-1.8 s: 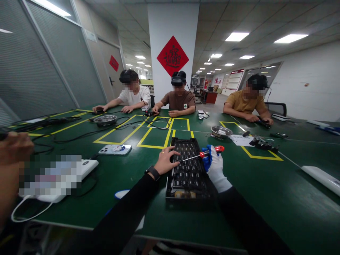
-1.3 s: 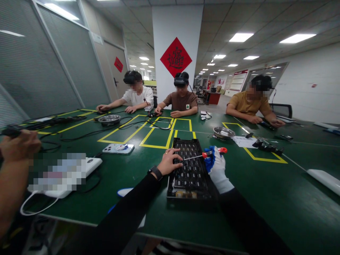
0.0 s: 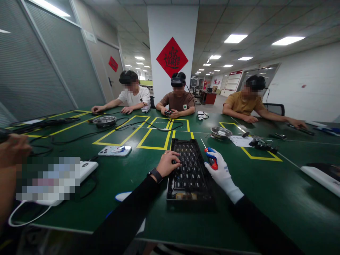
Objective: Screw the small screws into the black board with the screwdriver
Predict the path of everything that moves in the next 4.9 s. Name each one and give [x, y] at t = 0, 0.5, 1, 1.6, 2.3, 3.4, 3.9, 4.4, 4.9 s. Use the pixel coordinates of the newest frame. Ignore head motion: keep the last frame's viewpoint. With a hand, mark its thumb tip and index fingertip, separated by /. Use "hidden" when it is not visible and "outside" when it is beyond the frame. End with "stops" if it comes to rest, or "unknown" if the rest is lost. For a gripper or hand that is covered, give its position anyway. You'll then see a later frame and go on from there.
red and black screwdriver: [210, 157] [209, 168] stops
left hand: [181, 165]/[179, 164] [181, 165]/[179, 164] [182, 165]/[181, 164] [182, 164]/[181, 163] [182, 163]/[182, 162] [182, 163]/[181, 161] [181, 161]/[180, 160] [182, 164]/[182, 163] [173, 158]/[170, 158]
right hand: [207, 164]/[208, 154] [213, 162]/[209, 157] [220, 158]/[221, 155] [225, 155]/[223, 156] [189, 155]/[188, 159] [187, 161]/[186, 162] [187, 160]/[186, 159] [186, 163]/[186, 163] [180, 180]/[180, 180]

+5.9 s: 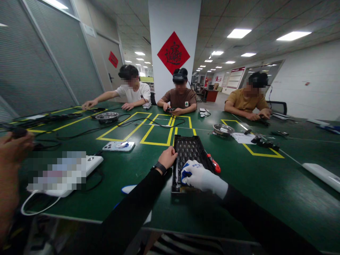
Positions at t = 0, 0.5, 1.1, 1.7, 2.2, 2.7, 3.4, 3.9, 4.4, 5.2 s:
red and black screwdriver: [214, 162] [214, 162] [214, 162] [214, 162] [214, 162] [214, 162] [214, 162] [214, 162] [214, 165] [199, 149]
right hand: [183, 180]/[183, 180] [183, 184]/[183, 183] [183, 185]/[182, 180] [183, 185]/[183, 183] [184, 181]/[184, 180] [182, 184]/[183, 179] [178, 185]/[181, 175] [180, 177]/[183, 171] [220, 163]/[209, 160] [204, 142]/[197, 141]

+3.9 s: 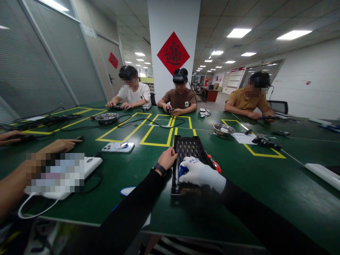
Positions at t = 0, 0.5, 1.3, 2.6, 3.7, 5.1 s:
red and black screwdriver: [214, 163] [215, 166] [198, 150] [197, 153] stops
right hand: [180, 179]/[183, 173] [220, 164]/[210, 161] [204, 142]/[197, 141] [198, 149]/[191, 149] [194, 151]/[189, 151] [199, 150]/[191, 150]

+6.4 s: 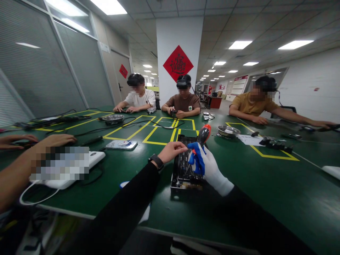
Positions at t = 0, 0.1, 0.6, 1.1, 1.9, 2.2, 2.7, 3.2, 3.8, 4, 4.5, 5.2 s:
left hand: [185, 150]/[184, 151] [187, 158]/[187, 160] [187, 175]/[187, 175] [185, 172]/[186, 170] [167, 133]/[167, 140] [170, 121]/[167, 126] [182, 169]/[184, 164] [185, 174]/[185, 173] [185, 175]/[186, 174] [185, 176]/[185, 174] [181, 171]/[183, 169] [180, 171]/[182, 170]
right hand: [199, 146]/[191, 146] [199, 146]/[191, 146] [197, 146]/[191, 146] [198, 147]/[191, 145] [205, 143]/[196, 141] [206, 143]/[196, 141] [202, 143]/[195, 142] [197, 148]/[192, 146] [195, 148]/[188, 147] [194, 149]/[189, 148] [191, 151]/[191, 150] [191, 152]/[190, 150]

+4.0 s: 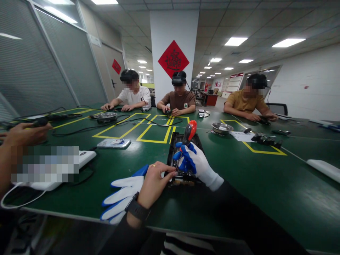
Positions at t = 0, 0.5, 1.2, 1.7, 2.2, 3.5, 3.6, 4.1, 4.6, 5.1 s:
left hand: [176, 173]/[177, 171] [173, 168]/[175, 167] [172, 169]/[174, 167] [170, 166]/[172, 178] [171, 168]/[172, 181] [176, 172]/[177, 170] stops

